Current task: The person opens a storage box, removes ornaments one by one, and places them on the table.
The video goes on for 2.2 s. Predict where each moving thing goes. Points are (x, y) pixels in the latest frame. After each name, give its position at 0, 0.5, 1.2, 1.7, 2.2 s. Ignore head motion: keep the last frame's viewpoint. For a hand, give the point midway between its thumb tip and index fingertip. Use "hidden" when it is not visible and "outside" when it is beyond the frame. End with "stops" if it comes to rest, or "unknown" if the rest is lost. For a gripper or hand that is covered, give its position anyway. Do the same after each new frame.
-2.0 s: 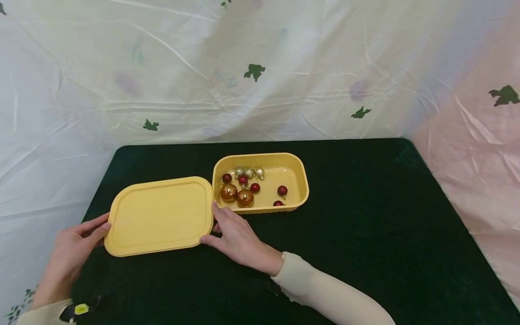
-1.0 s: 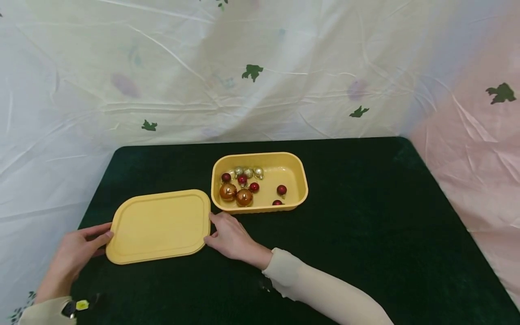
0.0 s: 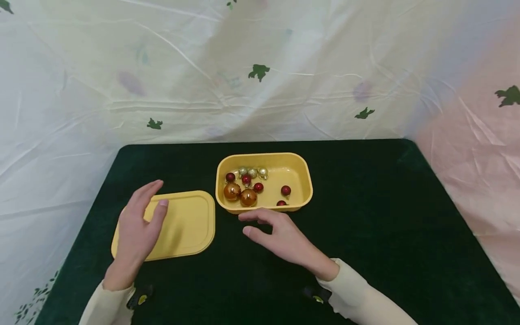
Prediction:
left hand: (164, 190) (215, 180) (227, 179) (227, 179) unknown
right hand: (242, 222) (277, 190) (277, 184) (274, 184) (273, 189)

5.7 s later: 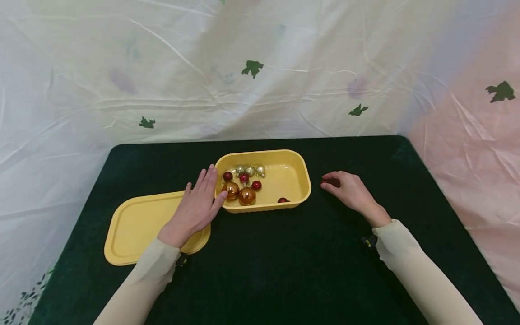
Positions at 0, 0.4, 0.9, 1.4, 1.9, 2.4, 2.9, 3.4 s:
right hand: (323, 182) (330, 174) (302, 180) (277, 190) (266, 191) (275, 196) (276, 202) (275, 194)

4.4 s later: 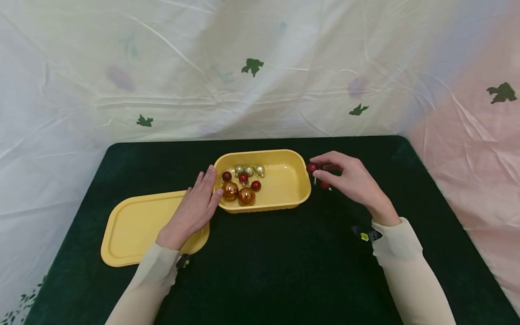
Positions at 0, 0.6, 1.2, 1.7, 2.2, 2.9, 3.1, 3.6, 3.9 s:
small matte red ornament: (312, 168) (336, 173) (339, 178) stops
right hand: (313, 168) (337, 173) (340, 177) (338, 178) (336, 179) (344, 171) (331, 169) (273, 182) (261, 182)

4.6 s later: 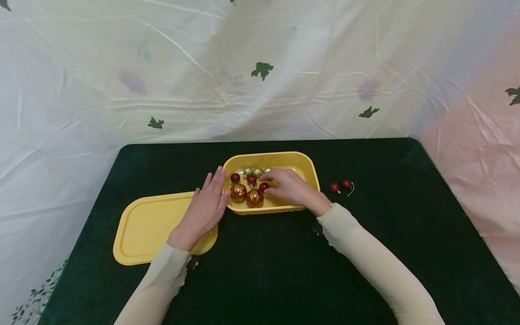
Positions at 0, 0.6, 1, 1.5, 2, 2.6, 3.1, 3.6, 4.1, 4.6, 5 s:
small shiny red ornament: (264, 187) (267, 184) (276, 182) (294, 180) (319, 175) (353, 174) (367, 179) (370, 180) (366, 183) stops
right hand: (262, 186) (264, 185) (274, 182) (293, 179) (320, 175) (353, 172) (367, 177) stops

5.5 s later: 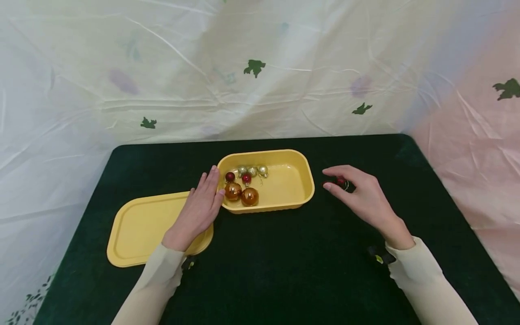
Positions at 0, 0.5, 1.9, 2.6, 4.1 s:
large copper-gold ornament: (249, 197) (249, 197) (249, 197) (251, 191) (327, 170)
right hand: (325, 180) (282, 186) (247, 193) (249, 190) (330, 167)

